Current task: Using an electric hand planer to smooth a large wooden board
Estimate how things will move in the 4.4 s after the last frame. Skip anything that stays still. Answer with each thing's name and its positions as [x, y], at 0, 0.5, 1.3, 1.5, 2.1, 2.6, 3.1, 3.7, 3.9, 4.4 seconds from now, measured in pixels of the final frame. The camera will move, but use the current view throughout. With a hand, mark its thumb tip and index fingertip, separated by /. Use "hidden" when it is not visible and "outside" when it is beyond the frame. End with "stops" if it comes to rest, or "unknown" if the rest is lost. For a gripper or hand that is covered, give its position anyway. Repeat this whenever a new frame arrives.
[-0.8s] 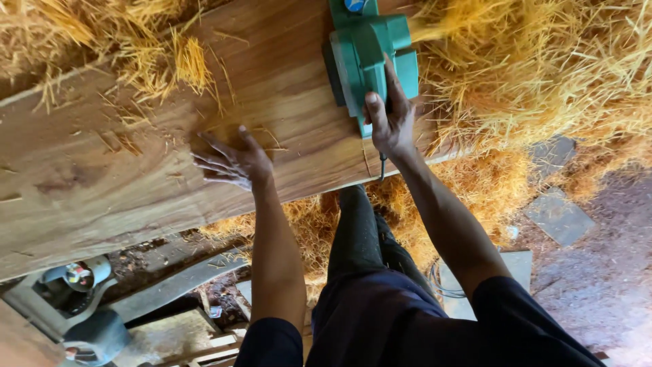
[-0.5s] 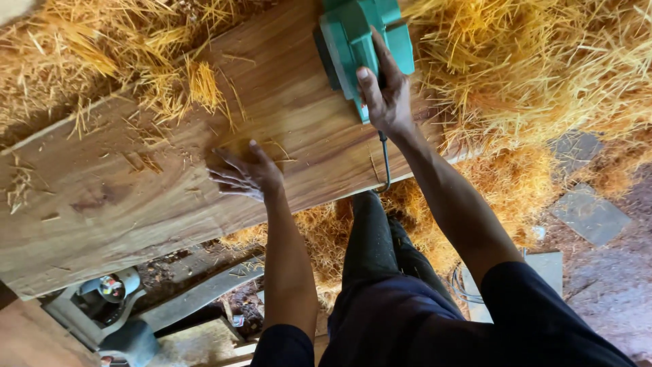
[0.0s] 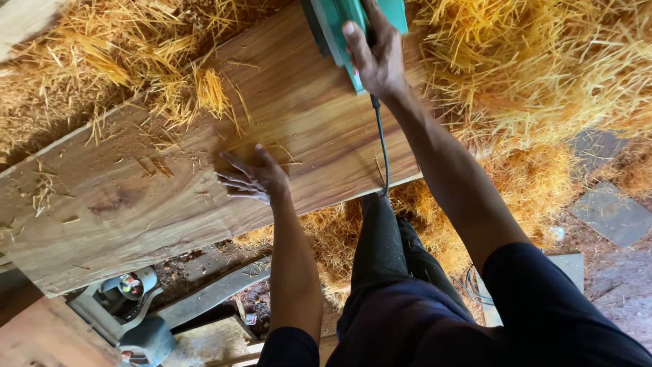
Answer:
green electric hand planer: [352, 18] [381, 98] [415, 193] [411, 183] [399, 158] [393, 128] [381, 99] [408, 169] [422, 202] [411, 180]
right hand: [349, 25]/outside [383, 107]/[391, 70] [429, 245]/[439, 213] [425, 237]/[435, 204] [414, 210]/[420, 174] [403, 173]/[408, 137] [383, 105]/[385, 74] [422, 213]/[429, 181] [433, 253]/[441, 221] [425, 233]/[429, 199]

